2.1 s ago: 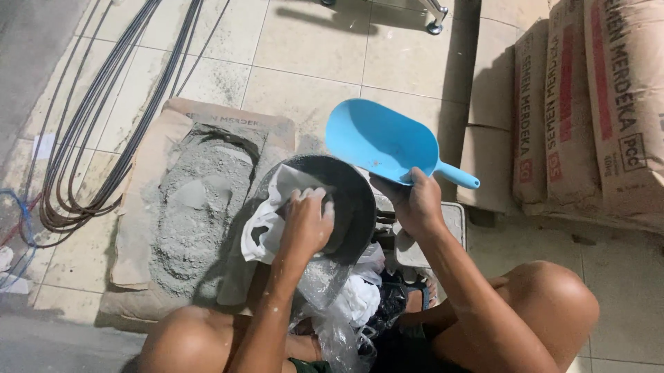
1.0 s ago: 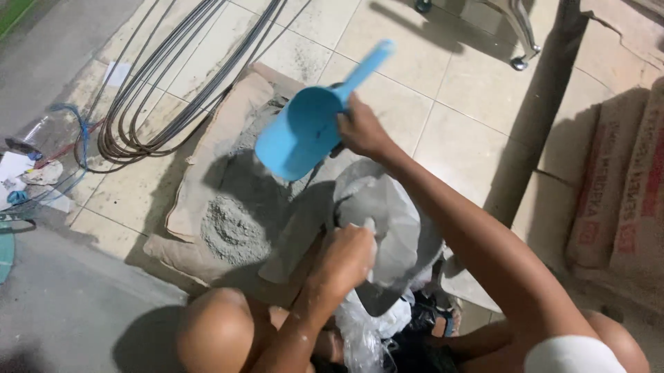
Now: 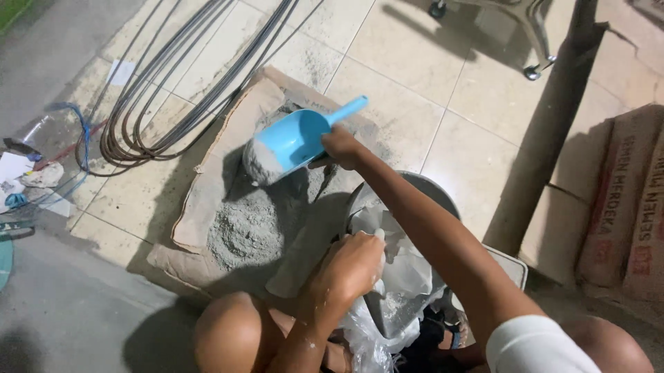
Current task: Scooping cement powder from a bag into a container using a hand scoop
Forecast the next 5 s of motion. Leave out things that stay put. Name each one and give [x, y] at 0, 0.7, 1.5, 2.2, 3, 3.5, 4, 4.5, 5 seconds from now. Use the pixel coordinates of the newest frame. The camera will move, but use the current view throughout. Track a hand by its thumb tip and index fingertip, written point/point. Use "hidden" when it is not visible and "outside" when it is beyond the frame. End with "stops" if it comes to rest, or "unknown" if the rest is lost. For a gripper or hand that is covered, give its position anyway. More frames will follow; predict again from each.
blue plastic hand scoop: [294, 142] [403, 118] [444, 181] [475, 177] [413, 194] [473, 167] [420, 225] [432, 219] [441, 215]
white plastic bag: [392, 254] [400, 238] [408, 253] [383, 237] [375, 243] [399, 232] [391, 223] [398, 235] [398, 235]
left hand: [369, 258]/[369, 268] [382, 246]/[367, 249] [416, 242]/[407, 225] [438, 256]/[446, 242] [358, 230]/[347, 218] [370, 219]/[366, 206] [368, 199]/[366, 207] [378, 207]/[383, 214] [373, 205]/[377, 206]
right hand: [312, 136]/[313, 136] [421, 145]/[416, 148] [461, 221]/[457, 209] [489, 222]/[478, 209] [440, 218]/[431, 214] [486, 200]/[471, 196] [460, 245]/[448, 229] [461, 226]/[462, 213] [453, 229]/[477, 196]

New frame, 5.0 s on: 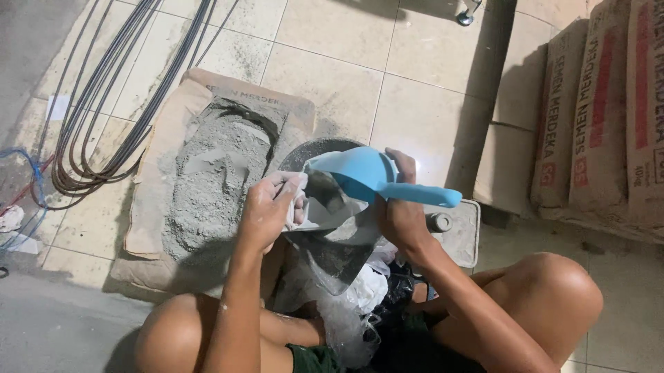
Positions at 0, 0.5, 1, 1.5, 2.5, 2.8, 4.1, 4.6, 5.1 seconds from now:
blue plastic hand scoop: [363, 174] [389, 141] [415, 122] [381, 120] [391, 135] [359, 114] [236, 145] [280, 105] [339, 132]
white plastic bag: [330, 202] [311, 198] [332, 201] [333, 194] [331, 197] [329, 195] [329, 212] [327, 202] [329, 212]
left hand: [297, 178]/[306, 179] [369, 211]/[360, 213] [406, 214]/[411, 204] [325, 191]/[336, 184] [296, 194]/[296, 184] [292, 191]/[295, 186] [302, 198]/[300, 207] [303, 205]/[296, 214] [299, 192]/[298, 205]
right hand: [381, 185]/[388, 148] [414, 166]/[423, 155] [436, 159]/[441, 145] [409, 148]/[412, 137] [395, 176]/[409, 163] [381, 139]/[385, 140] [248, 135]/[248, 116] [308, 109]/[305, 108] [368, 154]/[366, 154]

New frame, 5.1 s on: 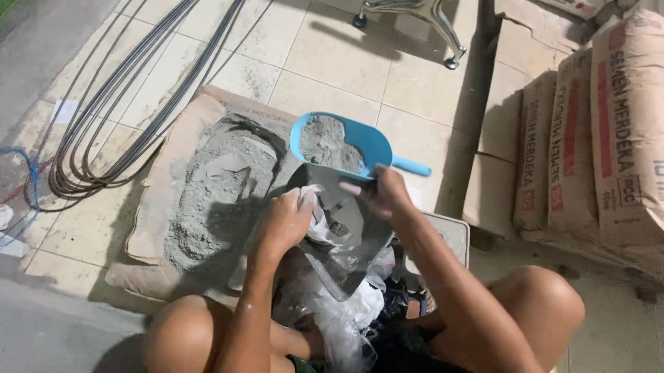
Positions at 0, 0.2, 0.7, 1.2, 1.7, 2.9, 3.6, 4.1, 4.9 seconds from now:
blue plastic hand scoop: [344, 146] [342, 159] [397, 149] [360, 171] [385, 152] [368, 193] [363, 188] [353, 173] [341, 167]
white plastic bag: [334, 218] [329, 218] [338, 213] [336, 222] [334, 210] [327, 210] [319, 215] [327, 214] [329, 218]
left hand: [309, 198]/[304, 211] [314, 194]/[305, 201] [300, 204]/[290, 217] [314, 197]/[313, 204] [302, 193]/[299, 192] [309, 195]/[310, 204] [301, 203]/[302, 203] [350, 228]/[347, 226] [413, 238]/[408, 231]
right hand: [370, 167]/[368, 168] [362, 189]/[359, 185] [410, 175]/[417, 174] [374, 195]/[376, 197] [394, 180]/[399, 183] [405, 196]/[398, 190] [398, 182]/[391, 189] [388, 167]/[384, 155] [370, 149]/[358, 149]

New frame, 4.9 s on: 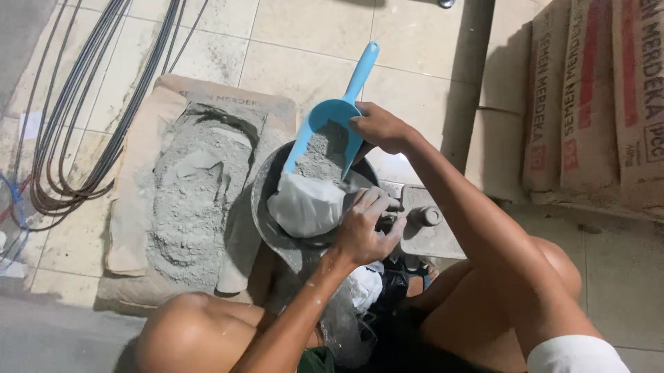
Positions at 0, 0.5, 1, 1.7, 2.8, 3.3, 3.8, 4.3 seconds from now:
blue plastic hand scoop: [326, 143] [314, 149] [327, 158] [343, 148] [347, 131] [382, 85] [337, 121] [362, 93]
white plastic bag: [309, 205] [320, 196] [316, 204] [310, 199] [317, 208] [317, 193] [312, 198] [311, 184]
left hand: [403, 219]/[397, 211] [328, 197]/[290, 187] [288, 231]/[283, 224] [285, 223]/[272, 224] [310, 155]/[303, 163] [272, 217]/[271, 186] [278, 180]/[279, 171] [325, 196]/[309, 171]
right hand: [355, 120]/[343, 120] [340, 133]/[331, 139] [349, 133]/[343, 132] [376, 149]/[365, 111] [366, 154]/[364, 157] [407, 112]/[402, 117] [371, 141]/[365, 149] [389, 124]/[384, 132]

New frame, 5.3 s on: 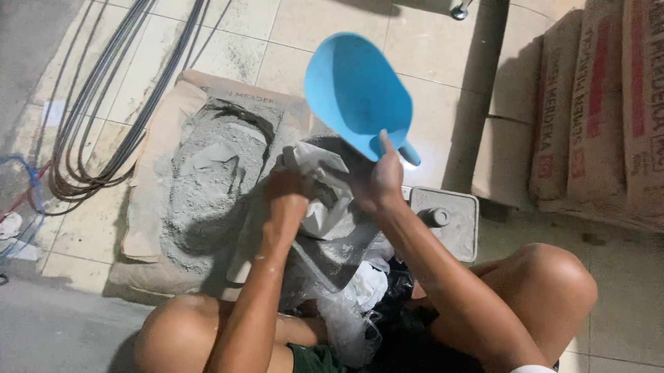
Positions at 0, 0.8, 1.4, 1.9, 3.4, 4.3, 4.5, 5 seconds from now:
blue plastic hand scoop: [360, 97] [399, 77] [363, 139] [347, 115] [226, 167] [286, 104] [298, 129] [352, 135]
white plastic bag: [322, 192] [319, 189] [316, 197] [319, 196] [316, 213] [321, 208] stops
left hand: [313, 171]/[303, 184] [301, 206]/[287, 203] [277, 192]/[275, 192] [297, 219]/[265, 193] [290, 228]/[289, 217] [296, 212]/[292, 207] [300, 216]/[289, 207] [302, 218]/[290, 205]
right hand: [382, 125]/[365, 135] [410, 118]/[404, 115] [390, 162]/[388, 173] [371, 134]/[372, 149] [244, 150]/[244, 149] [318, 128]/[320, 129] [329, 158]/[333, 151] [376, 167]/[367, 161]

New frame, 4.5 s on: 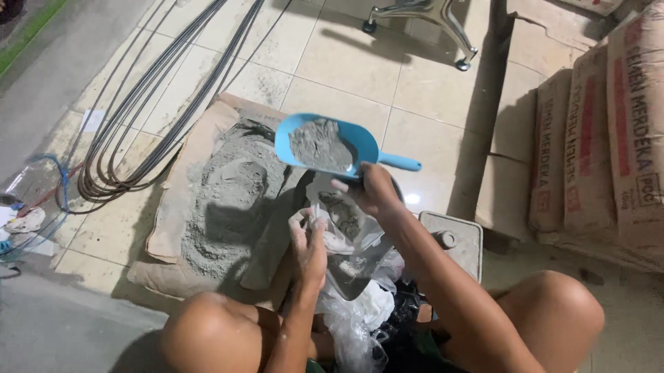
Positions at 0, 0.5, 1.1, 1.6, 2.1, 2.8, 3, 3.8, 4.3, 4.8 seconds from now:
blue plastic hand scoop: [330, 146] [377, 154] [354, 177] [394, 159] [380, 191] [375, 191] [372, 191] [376, 186] [363, 197] [362, 184]
left hand: [326, 223]/[315, 214] [331, 222]/[319, 210] [331, 224]/[311, 199] [316, 232]/[304, 193] [314, 231]/[292, 188] stops
right hand: [356, 172]/[358, 168] [397, 184]/[388, 179] [373, 200]/[370, 200] [416, 177]/[416, 180] [415, 191]/[411, 181] [399, 185]/[397, 177] [403, 188]/[400, 166] [401, 184]/[398, 165] [391, 192]/[388, 173] [386, 195]/[373, 157]

